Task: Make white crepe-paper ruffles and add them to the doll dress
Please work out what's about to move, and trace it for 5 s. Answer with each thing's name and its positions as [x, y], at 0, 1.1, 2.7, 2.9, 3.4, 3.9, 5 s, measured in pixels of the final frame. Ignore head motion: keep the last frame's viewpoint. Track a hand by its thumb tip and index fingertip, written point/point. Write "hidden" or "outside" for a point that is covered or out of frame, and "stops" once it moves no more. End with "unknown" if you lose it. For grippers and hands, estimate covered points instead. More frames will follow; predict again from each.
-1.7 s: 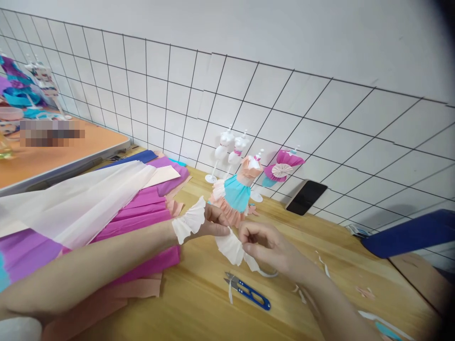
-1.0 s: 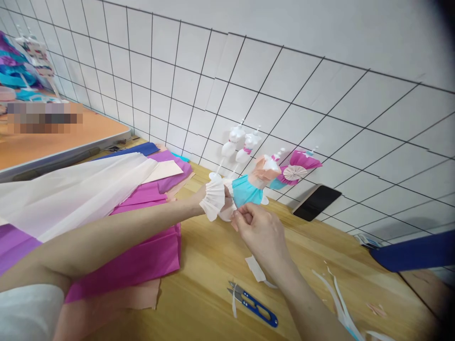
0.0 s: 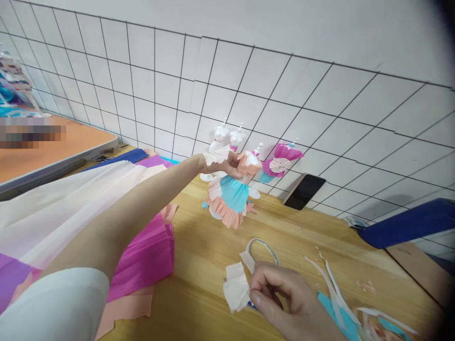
doll mannequin in peach and blue paper dress: [234, 193] [209, 304] [224, 303] [222, 296] stops
white crepe-paper ruffle: [236, 288] outside outside outside outside [244, 313] outside
white crepe-paper ruffle: [216, 154] [189, 227] [182, 274] [195, 272] hidden hidden hidden
left hand: [242, 182]/[246, 173] [236, 262]/[225, 247] [228, 265]/[230, 267] [250, 285]/[252, 286] unknown
right hand: [251, 292]/[261, 307] outside outside outside [276, 335]/outside [252, 308]/[266, 321] outside/[286, 333]

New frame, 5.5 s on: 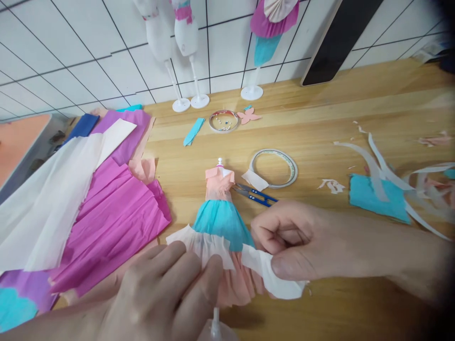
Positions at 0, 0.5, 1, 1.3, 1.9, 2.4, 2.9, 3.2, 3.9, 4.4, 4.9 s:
white crepe-paper ruffle: [274, 273] [301, 298] [301, 290] [302, 282] [299, 282] [298, 265] [311, 290] [280, 279] [258, 263] [256, 264] [242, 259]
white crepe-paper ruffle: hidden outside outside outside outside outside [164, 325] [160, 312] [158, 313] [161, 309] [161, 307]
left hand: [205, 281]/[218, 269] [171, 319]/[188, 300] [193, 295]/[209, 311] [171, 285]/[202, 278] [183, 272]/[220, 248] [207, 256]/[224, 225] [243, 269]/[245, 270] [246, 273]/[233, 242] [241, 275]/[230, 244] [223, 271]/[220, 250] [239, 273]/[223, 250]
right hand: [271, 277]/[291, 259] [306, 301]/[314, 268] [311, 290]/[312, 261] [335, 287]/[329, 256] [328, 280]/[326, 258] [328, 257]/[326, 241] [340, 298]/[323, 255] [270, 274]/[291, 256] [255, 252]/[270, 243] [263, 248]/[273, 248] [259, 252]/[273, 264]

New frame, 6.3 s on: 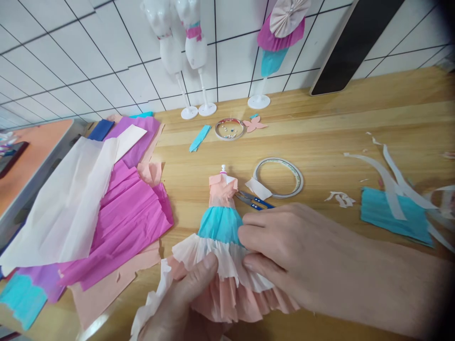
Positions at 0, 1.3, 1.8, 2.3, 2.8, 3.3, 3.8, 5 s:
left hand: [215, 257]/[227, 259] [211, 263]/[216, 257] unknown
right hand: [252, 253]/[260, 265] [257, 254]/[264, 245] [245, 251]/[260, 251] [240, 250]/[263, 260] [230, 231]/[265, 250] [235, 245]/[267, 257] [238, 247]/[269, 259] [247, 260]/[267, 258]

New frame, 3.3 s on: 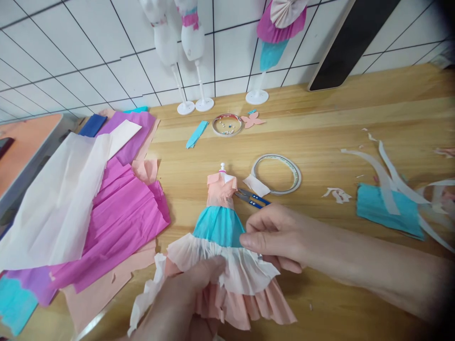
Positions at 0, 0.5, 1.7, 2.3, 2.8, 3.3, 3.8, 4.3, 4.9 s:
white crepe-paper ruffle: [249, 271] [255, 266] [252, 278] [248, 280] [244, 280] [247, 279] [244, 284] [244, 275] [244, 275]
white crepe-paper ruffle: [148, 294] [151, 293] [150, 294] [150, 295] [150, 297] [156, 294] [162, 291] [161, 286] [159, 286]
left hand: [231, 178]/[224, 179] [227, 197]/[231, 199] [226, 257]/[238, 275] [223, 257]/[236, 267] [222, 260]/[228, 252] unknown
right hand: [234, 244]/[267, 255] [237, 246]/[268, 257] [246, 259]/[266, 257] [252, 265]/[268, 265] [252, 259]/[266, 263] [241, 254]/[261, 258] [244, 256]/[259, 268] [239, 251]/[256, 261] [243, 258]/[261, 267]

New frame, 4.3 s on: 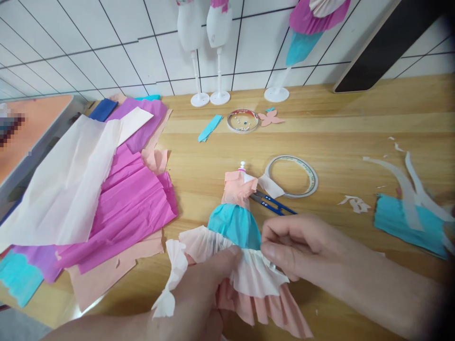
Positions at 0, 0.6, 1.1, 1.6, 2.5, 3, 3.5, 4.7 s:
doll mannequin in peach and blue paper dress: [234, 238] [236, 238] [239, 237] [239, 236] [238, 240] [237, 243] [244, 238] [242, 232]
white crepe-paper ruffle: [257, 274] [258, 274] [260, 277] [260, 277] [258, 271] [261, 275] [268, 262] [266, 262]
white crepe-paper ruffle: [171, 277] [171, 276] [172, 278] [172, 280] [157, 284] [150, 286] [158, 295] [162, 276]
left hand: [237, 245]/[245, 250] [247, 243]/[254, 262] [248, 253]/[247, 239] [241, 247]/[248, 240] unknown
right hand: [253, 250]/[270, 262] [256, 257]/[275, 267] [263, 256]/[275, 263] [265, 240]/[281, 262] [266, 247]/[286, 259] [263, 247]/[286, 255] [272, 236]/[292, 261] [274, 239]/[286, 261]

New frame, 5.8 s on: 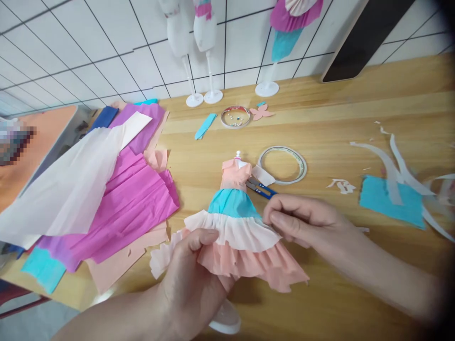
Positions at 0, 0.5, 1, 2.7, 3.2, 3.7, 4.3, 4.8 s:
doll mannequin in peach and blue paper dress: [232, 215] [233, 217] [234, 222] stops
white crepe-paper ruffle: [252, 234] [254, 236] [256, 244] stops
white crepe-paper ruffle: [164, 256] [165, 259] [143, 290] [166, 246] [169, 250] stops
blue thread snips: [262, 189] [262, 189] [262, 189] hidden [295, 282] [294, 283] [294, 284] [296, 288]
left hand: [220, 230]/[228, 208] [222, 234]/[228, 215] [214, 252]/[237, 258] [230, 240]/[240, 231] [230, 241]/[238, 248] [233, 243]/[239, 235] [232, 241]/[242, 254] [231, 241]/[241, 236]
right hand: [262, 213]/[274, 232] [292, 211]/[308, 240] [299, 213]/[292, 205] unknown

